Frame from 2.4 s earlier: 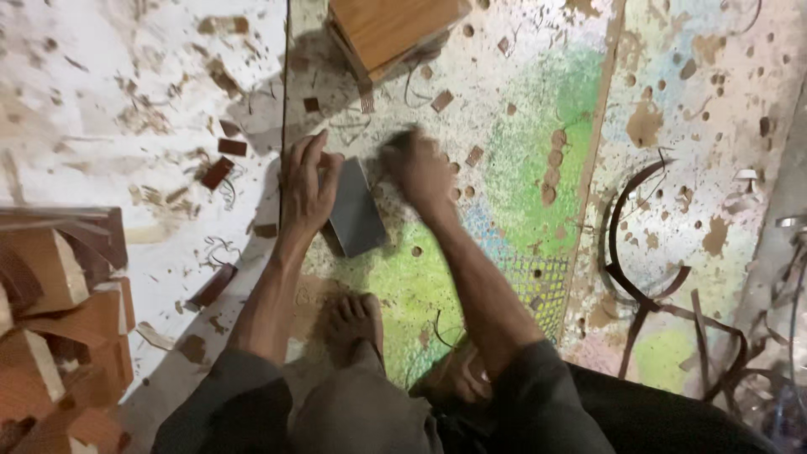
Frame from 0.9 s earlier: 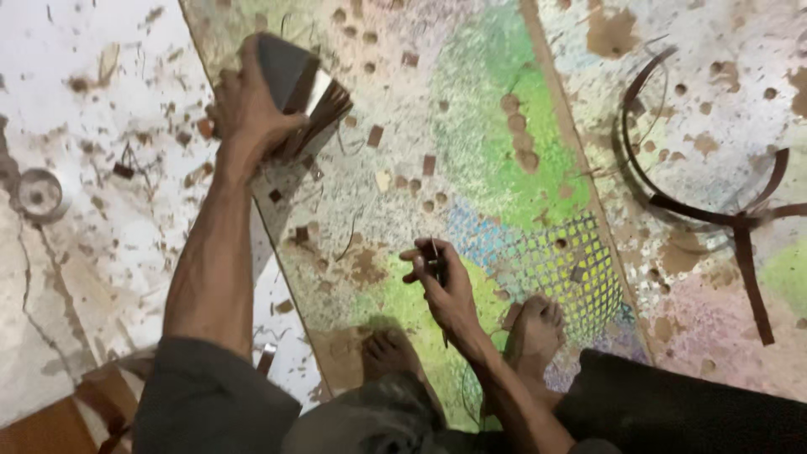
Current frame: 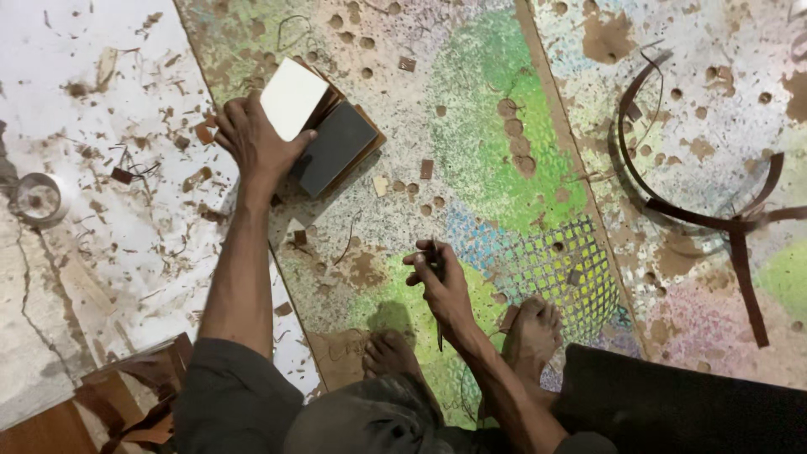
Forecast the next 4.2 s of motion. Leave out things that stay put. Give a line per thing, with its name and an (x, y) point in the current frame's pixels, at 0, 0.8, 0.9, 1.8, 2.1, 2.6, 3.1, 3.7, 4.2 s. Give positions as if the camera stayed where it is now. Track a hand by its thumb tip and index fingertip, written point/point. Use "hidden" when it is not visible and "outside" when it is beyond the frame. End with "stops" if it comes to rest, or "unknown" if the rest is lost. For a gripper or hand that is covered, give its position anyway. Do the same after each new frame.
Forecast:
slotted dark metal blade: (438, 285) (450, 276) (434, 271) (409, 301) (408, 328) (415, 272) (426, 247) (433, 267) (393, 253)
white rectangular block: (293, 98) (339, 141) stops
left hand: (315, 130)/(253, 76) (179, 213)/(138, 172) (136, 327)/(103, 286) (263, 226)/(186, 162) (417, 287)/(404, 239) (393, 271)/(385, 269) (433, 302)/(405, 264) (374, 259)/(367, 259) (383, 271)/(379, 268)
right hand: (418, 257)/(419, 246) (426, 247)/(431, 223) (407, 243)/(410, 215) (395, 262)/(400, 239) (414, 338)/(410, 310) (430, 288)/(423, 269) (421, 228)/(431, 228) (450, 278)/(447, 268) (413, 248)/(409, 253)

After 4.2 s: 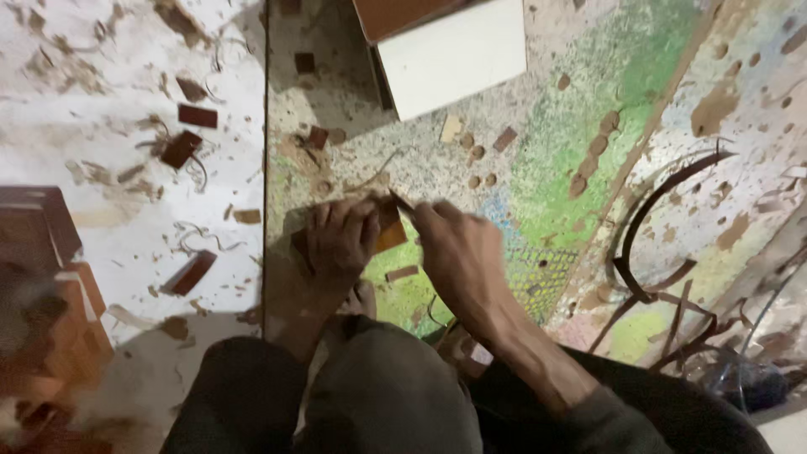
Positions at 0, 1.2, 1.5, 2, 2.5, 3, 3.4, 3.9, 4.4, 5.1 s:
slotted dark metal blade: (406, 208) (420, 283) (615, 197) (527, 79) (491, 191) (490, 245) (459, 236) (496, 194) (466, 242) (468, 233)
orange wood-grain block: (359, 236) (406, 149) (430, 161) (426, 164) (428, 163) (421, 192) (412, 211) (412, 219) (391, 215) (359, 211)
left hand: (374, 212)/(369, 206) (348, 192)/(328, 136) (431, 211)/(426, 165) (432, 220)/(417, 177) (410, 210)/(416, 211) (462, 148)/(469, 122) (425, 161)/(439, 151) (422, 186)/(423, 175) (403, 171)/(400, 166) (404, 210)/(405, 187)
right hand: (435, 218)/(424, 218) (416, 290)/(418, 258) (610, 200)/(602, 190) (475, 121)/(480, 112) (456, 228)/(460, 217) (456, 242)/(496, 206) (421, 195)/(451, 180) (430, 193)/(442, 163) (409, 229)/(426, 199) (408, 218)/(424, 185)

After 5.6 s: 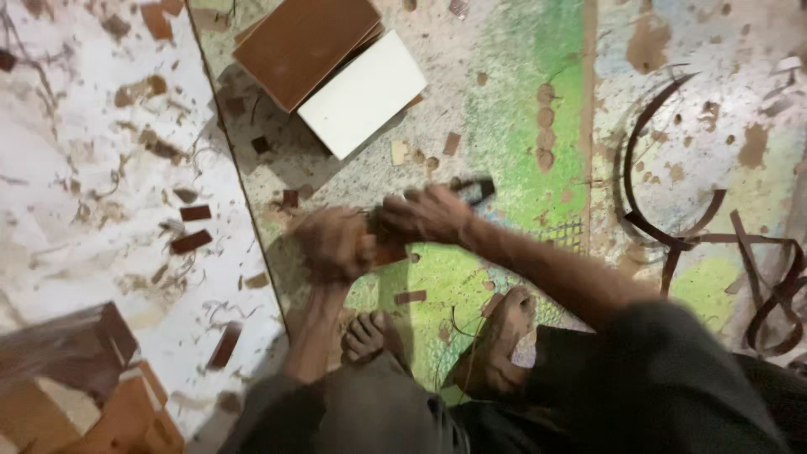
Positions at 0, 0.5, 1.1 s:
slotted dark metal blade: (438, 206) (445, 297) (453, 136)
orange wood-grain block: (367, 245) (383, 242) (386, 239)
left hand: (347, 230)/(339, 221) (382, 200)/(396, 191) (396, 214)/(371, 174)
right hand: (410, 226)/(382, 215) (400, 282)/(418, 260) (417, 146)/(444, 122)

